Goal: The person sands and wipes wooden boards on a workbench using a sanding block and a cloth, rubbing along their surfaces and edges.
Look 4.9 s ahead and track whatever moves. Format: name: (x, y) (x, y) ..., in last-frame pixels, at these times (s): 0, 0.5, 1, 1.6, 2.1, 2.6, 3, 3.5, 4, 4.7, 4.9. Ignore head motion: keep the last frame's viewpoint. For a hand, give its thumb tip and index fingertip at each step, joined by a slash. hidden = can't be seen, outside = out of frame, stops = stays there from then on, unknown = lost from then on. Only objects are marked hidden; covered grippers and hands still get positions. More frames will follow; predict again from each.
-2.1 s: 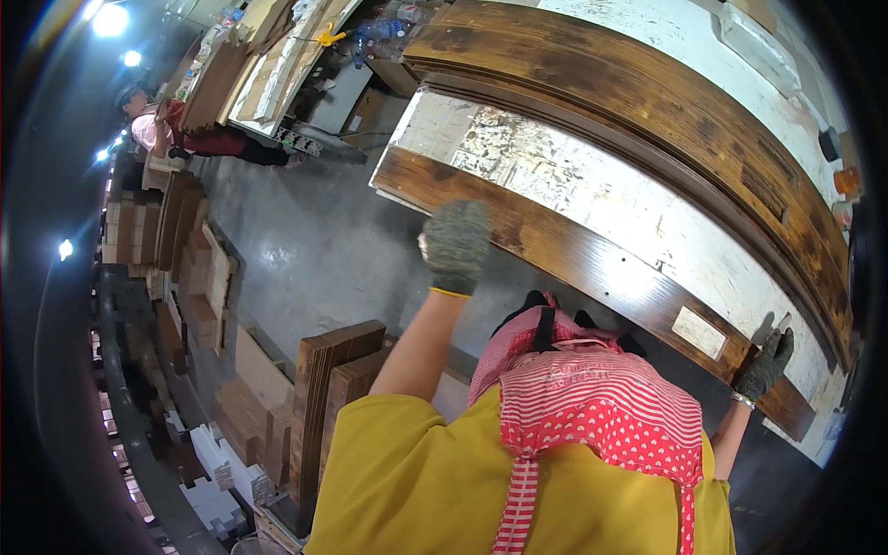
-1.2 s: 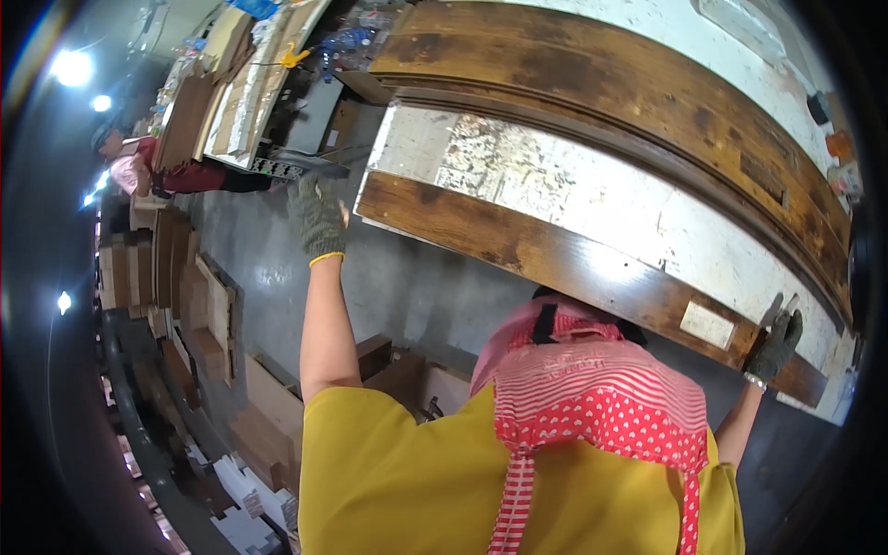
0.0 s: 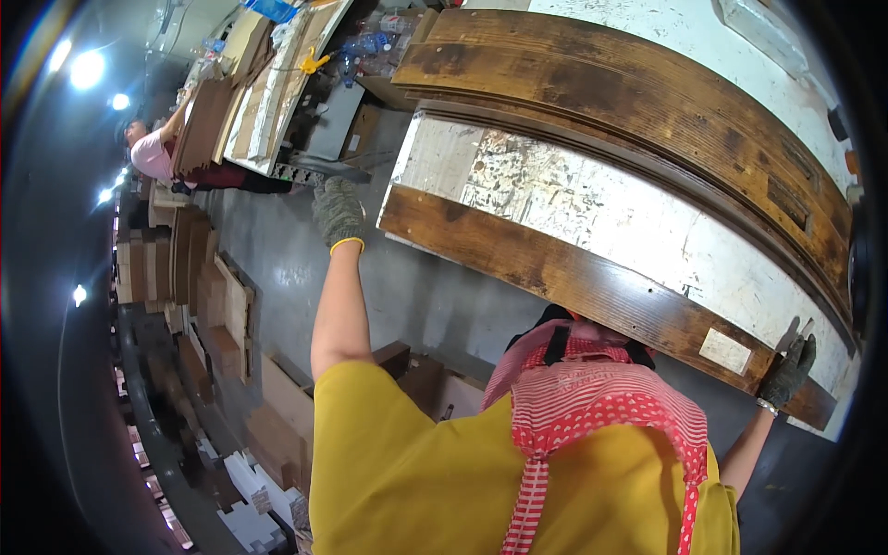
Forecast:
dark wooden board with rectangular slot: (670, 323) (670, 323) (670, 323) (670, 323) (670, 323) (670, 323) (670, 323) (670, 323) (737, 341) (742, 317) (752, 320)
stained white cloth: (369, 205) (361, 211) (352, 207) (405, 206) (374, 208) (438, 226) (584, 285) (642, 309) (694, 332) (700, 301) (724, 318)
small sanding block: (806, 330) (807, 330) (805, 326) (805, 325) (805, 329) (804, 329) (803, 328) (798, 317) (810, 420) (810, 397) (821, 382)
left hand: (361, 187)/(352, 178) (402, 177)/(397, 176) (335, 175)/(345, 176) (396, 203)/(387, 192) (382, 190)/(373, 186) (425, 194)/(416, 193) (571, 286)/(576, 274) (689, 356)/(688, 344) (704, 321)/(711, 305) (712, 291)/(712, 281) (724, 308)/(732, 295)
right hand: (801, 341)/(807, 334) (799, 344)/(806, 338) (798, 340)/(805, 333) (798, 339)/(805, 332) (798, 342)/(804, 334) (797, 340)/(805, 333) (797, 341)/(804, 333) (793, 332)/(801, 322) (809, 426)/(808, 419) (809, 409)/(810, 393) (819, 395)/(820, 376)

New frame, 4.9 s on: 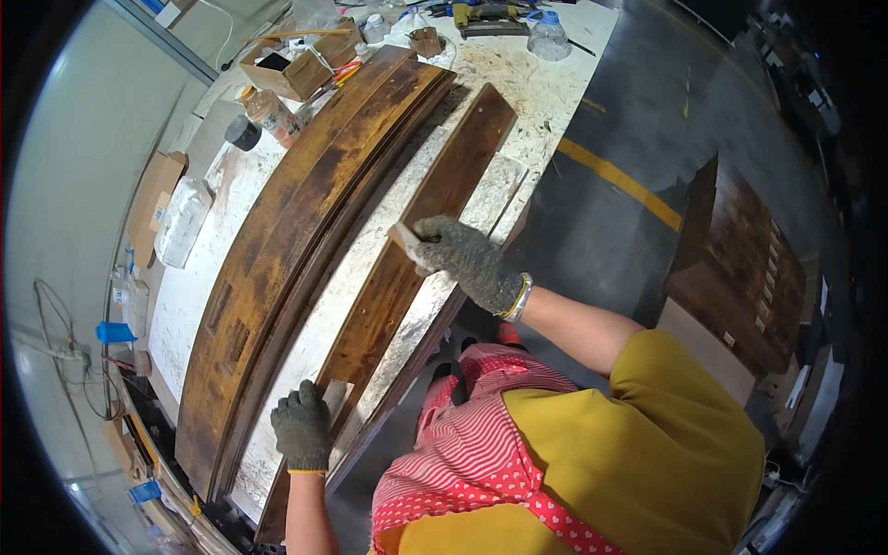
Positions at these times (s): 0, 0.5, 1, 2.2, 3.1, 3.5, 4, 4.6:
dark wooden board with rectangular slot: (364, 340) (407, 354) (413, 357) (405, 352) (442, 298) (406, 321) (372, 305) (387, 312)
stained white cloth: (333, 400) hidden hidden hidden (347, 443) (327, 427) (303, 405) (328, 413)
small sanding block: (408, 244) (424, 287) (459, 301) (441, 224) (459, 192) (424, 266) (408, 321) (403, 340)
left hand: (320, 405)/(310, 397) (352, 435)/(348, 427) (374, 442)/(369, 429) (366, 453)/(350, 446) (379, 417)/(374, 412) (362, 431)/(352, 427) (316, 395)/(304, 382) (329, 399)/(322, 390)
right hand: (417, 249)/(411, 237) (439, 293)/(426, 272) (476, 306)/(456, 288) (456, 222)/(440, 215) (476, 196)/(463, 190) (443, 274)/(434, 257) (420, 332)/(410, 311) (412, 345)/(405, 338)

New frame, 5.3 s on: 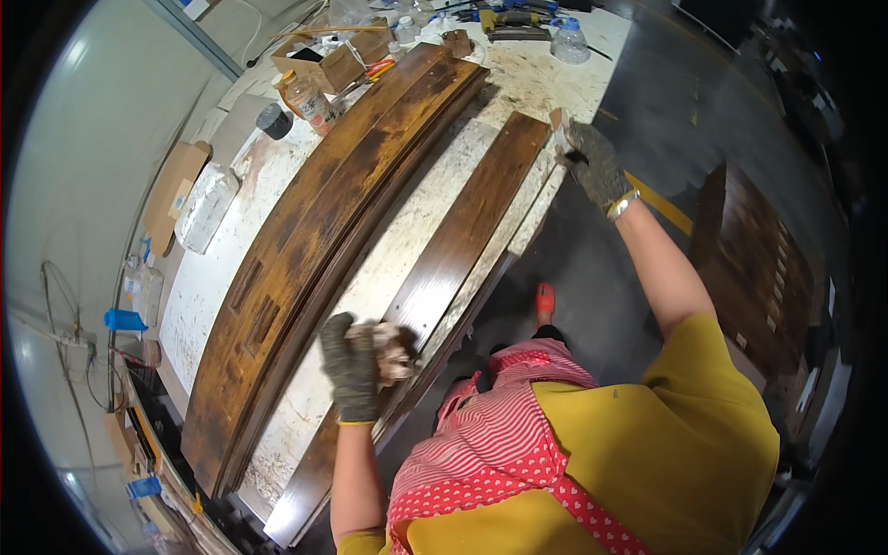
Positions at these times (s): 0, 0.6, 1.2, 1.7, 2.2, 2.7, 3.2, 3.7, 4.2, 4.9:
stained white cloth: (388, 352) (457, 235) (499, 143) (535, 127) (503, 119) (384, 342) (399, 335) (385, 331) (354, 397) (319, 446)
small sanding block: (561, 130) (511, 105) (508, 105) (560, 104) (569, 97) (477, 138) (463, 152) (469, 147) (473, 143) (465, 142)
left hand: (363, 335)/(347, 322) (452, 237)/(434, 224) (492, 146)/(475, 132) (543, 127)/(528, 125) (506, 126)/(497, 117) (366, 335)/(364, 342) (395, 344)/(389, 346) (376, 338)/(373, 339) (356, 387)/(351, 390) (291, 434)/(300, 438)
right hand: (571, 135)/(564, 129) (517, 105)/(510, 106) (514, 108)/(513, 104) (569, 108)/(565, 104) (583, 99)/(569, 98) (491, 136)/(478, 131) (472, 163)/(470, 146) (478, 160)/(474, 144) (482, 150)/(479, 136) (473, 151)/(470, 140)

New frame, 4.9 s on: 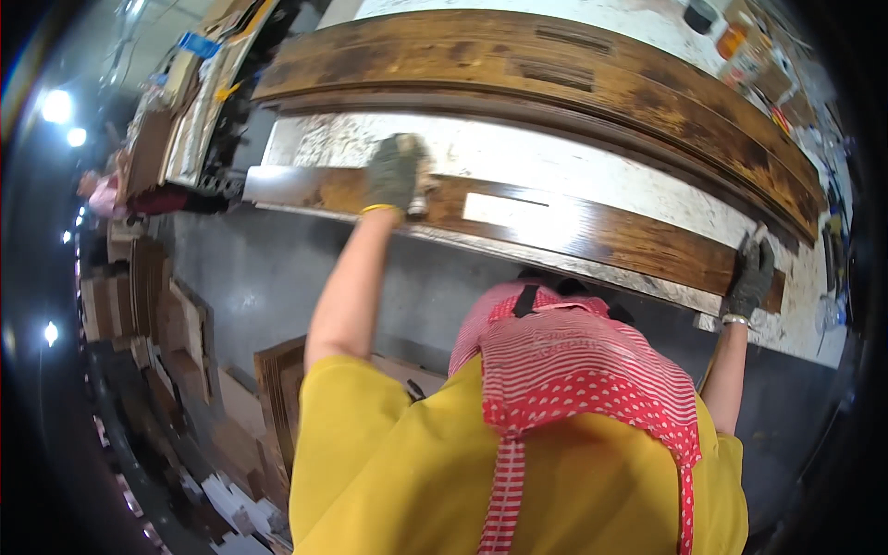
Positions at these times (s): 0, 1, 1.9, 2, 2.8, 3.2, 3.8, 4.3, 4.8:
dark wooden board with rectangular slot: (544, 222) (544, 222) (544, 222) (544, 222) (544, 222) (544, 222) (544, 222) (533, 182) (562, 162)
stained white cloth: (419, 183) (473, 184) (249, 202) (266, 175) (387, 193) (306, 202) (415, 235) hidden hidden
small sanding block: (758, 236) (661, 191) (699, 207) (707, 219) (676, 203) (682, 207) (674, 198) (628, 229) (648, 230)
left hand: (418, 147)/(414, 157) (473, 196)/(474, 173) (246, 185)/(243, 189) (263, 153)/(264, 153) (388, 194)/(381, 184) (304, 203)/(297, 194) (426, 219)/(421, 212) (474, 177)/(475, 168) (492, 170)/(471, 166)
right hand: (754, 246)/(759, 239) (659, 210)/(671, 193) (695, 216)/(705, 206) (700, 230)/(713, 218) (675, 217)/(686, 204) (678, 222)/(692, 209) (666, 211)/(689, 202) (620, 239)/(631, 232) (641, 235)/(638, 238)

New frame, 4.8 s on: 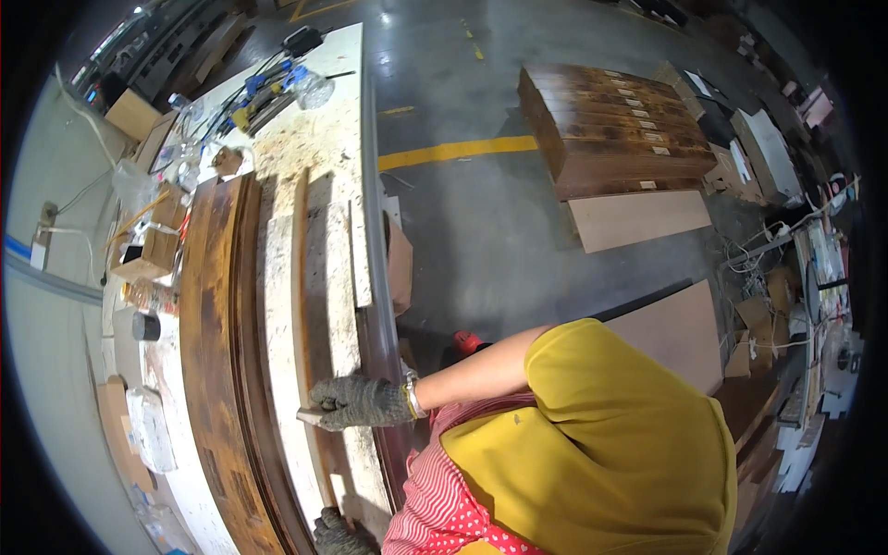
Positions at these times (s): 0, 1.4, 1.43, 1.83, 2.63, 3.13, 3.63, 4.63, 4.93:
dark wooden board with rectangular slot: (314, 444) (351, 222) stops
dark wooden board with rectangular slot: (229, 430) (315, 460) (318, 456) (318, 458) (315, 353) (333, 333) (333, 334) (332, 344) (330, 348)
stained white cloth: hidden (376, 536) (380, 533) outside (335, 497) (346, 440) stops
small sanding block: (311, 415) (278, 409) (282, 405) (299, 374) (301, 183) (309, 173) (344, 166) (344, 171) (349, 234)
left hand: (339, 513)/(344, 523) (377, 530)/(361, 528) (378, 528)/(362, 526) outside (362, 448)/(307, 433) (367, 433)/(310, 423) stops
right hand: (317, 425)/(323, 416) (293, 419)/(275, 396) (297, 414)/(280, 392) (304, 367)/(303, 366) (302, 184)/(307, 187) (317, 174)/(298, 167) (347, 166)/(335, 167) (352, 181)/(340, 165) (358, 231)/(338, 212)

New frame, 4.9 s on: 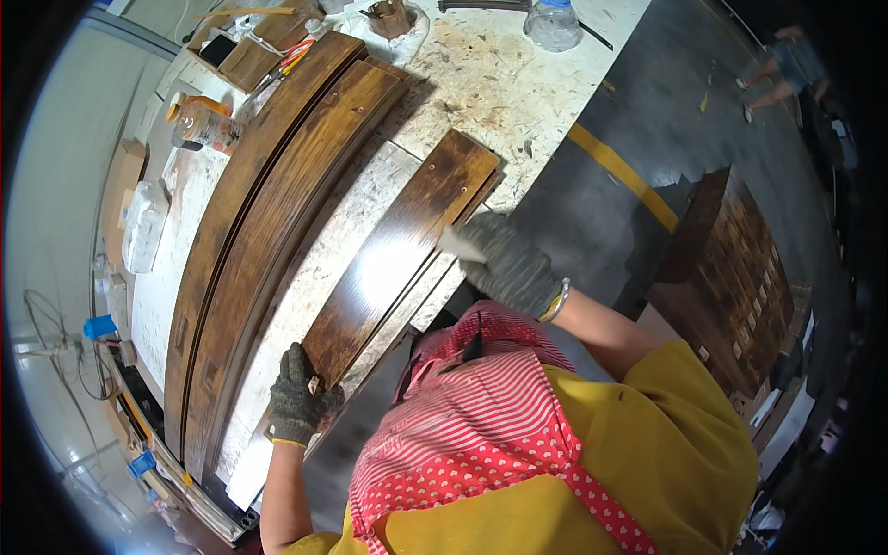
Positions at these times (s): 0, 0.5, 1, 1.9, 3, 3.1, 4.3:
dark wooden board with rectangular slot: (357, 308) (347, 319) (339, 330) (319, 357) (333, 313) (334, 317) (348, 299)
stained white cloth: (316, 385) (318, 383) (326, 373) (280, 436) hidden hidden hidden
small sanding block: (461, 246) (404, 306) (371, 352) (359, 360) (395, 396) (394, 400) (310, 429)
right hand: (472, 249)/(470, 212) (418, 310)/(414, 283) (383, 361)/(369, 338) (377, 363)/(368, 344) (381, 405)/(385, 394) (385, 410)/(387, 397) (310, 434)/(323, 436)

